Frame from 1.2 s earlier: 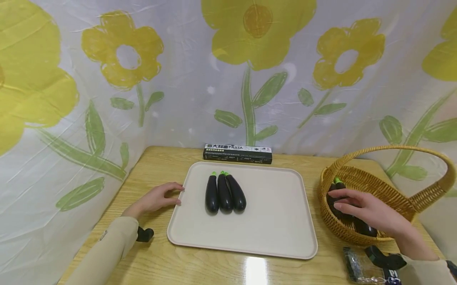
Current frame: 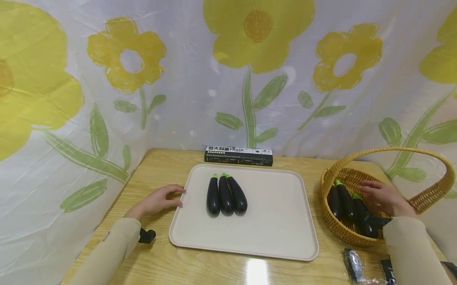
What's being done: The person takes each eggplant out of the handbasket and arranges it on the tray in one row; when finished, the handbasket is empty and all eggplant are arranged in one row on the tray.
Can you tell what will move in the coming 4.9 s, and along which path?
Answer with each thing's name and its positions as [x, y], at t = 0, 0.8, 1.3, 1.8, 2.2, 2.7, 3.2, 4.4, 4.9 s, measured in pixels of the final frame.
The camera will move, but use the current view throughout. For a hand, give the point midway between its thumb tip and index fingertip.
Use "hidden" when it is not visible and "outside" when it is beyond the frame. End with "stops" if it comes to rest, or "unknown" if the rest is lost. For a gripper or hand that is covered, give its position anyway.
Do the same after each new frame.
dark purple eggplant: [365, 217] [360, 207] [360, 206] [361, 205] [366, 199] [360, 207] [340, 222] [274, 201] [259, 196]
right hand: [351, 184] [348, 188] [344, 194] [347, 194] [351, 189] [346, 195] [327, 206] [263, 194] [249, 189]

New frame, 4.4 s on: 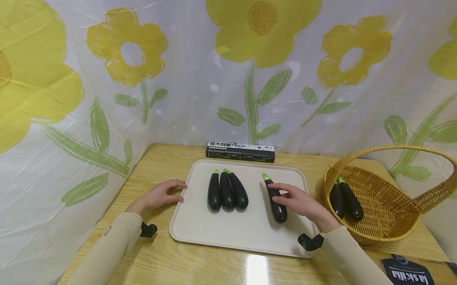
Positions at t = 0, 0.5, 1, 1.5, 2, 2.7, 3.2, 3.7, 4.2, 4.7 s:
dark purple eggplant: [276, 199] [260, 193] [255, 191] [252, 191] stops
right hand: [264, 191] [250, 186] [244, 184] [243, 186] [244, 188] [244, 189] [262, 191] [311, 194] [361, 179] [360, 174]

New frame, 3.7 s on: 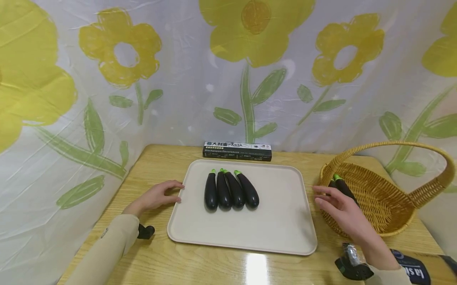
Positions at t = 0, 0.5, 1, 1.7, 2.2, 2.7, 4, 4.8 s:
dark purple eggplant: [345, 190] [345, 190] [345, 190] [345, 190] [353, 198] [348, 201] [361, 201] [341, 226]
right hand: [308, 192] [357, 176] [356, 171] [337, 183] [338, 183] [340, 186] [346, 189] [323, 213]

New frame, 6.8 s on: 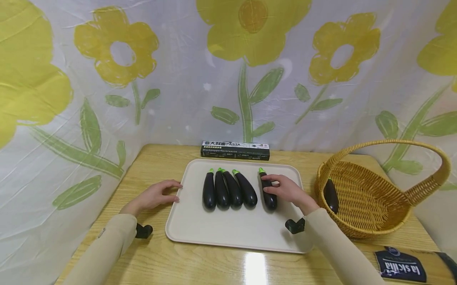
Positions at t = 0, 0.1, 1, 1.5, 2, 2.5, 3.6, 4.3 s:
dark purple eggplant: [268, 190] [266, 189] [263, 188] [259, 188] stops
right hand: [257, 183] [256, 182] [255, 185] [253, 184] [253, 185] [271, 191] [342, 171] [321, 181]

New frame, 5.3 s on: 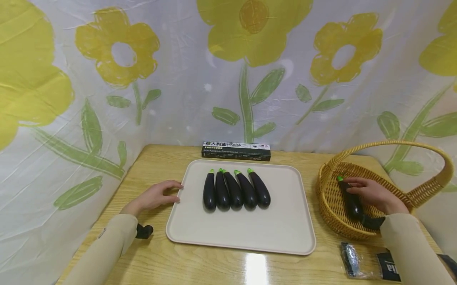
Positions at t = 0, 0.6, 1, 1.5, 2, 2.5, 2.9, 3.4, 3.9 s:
dark purple eggplant: [351, 199] [354, 200] [357, 194] [356, 210] [345, 223] [309, 211] [290, 193] [278, 189] [273, 187]
right hand: [337, 184] [337, 187] [343, 180] [340, 196] [329, 207] [296, 199] [278, 184] [266, 183] [262, 179]

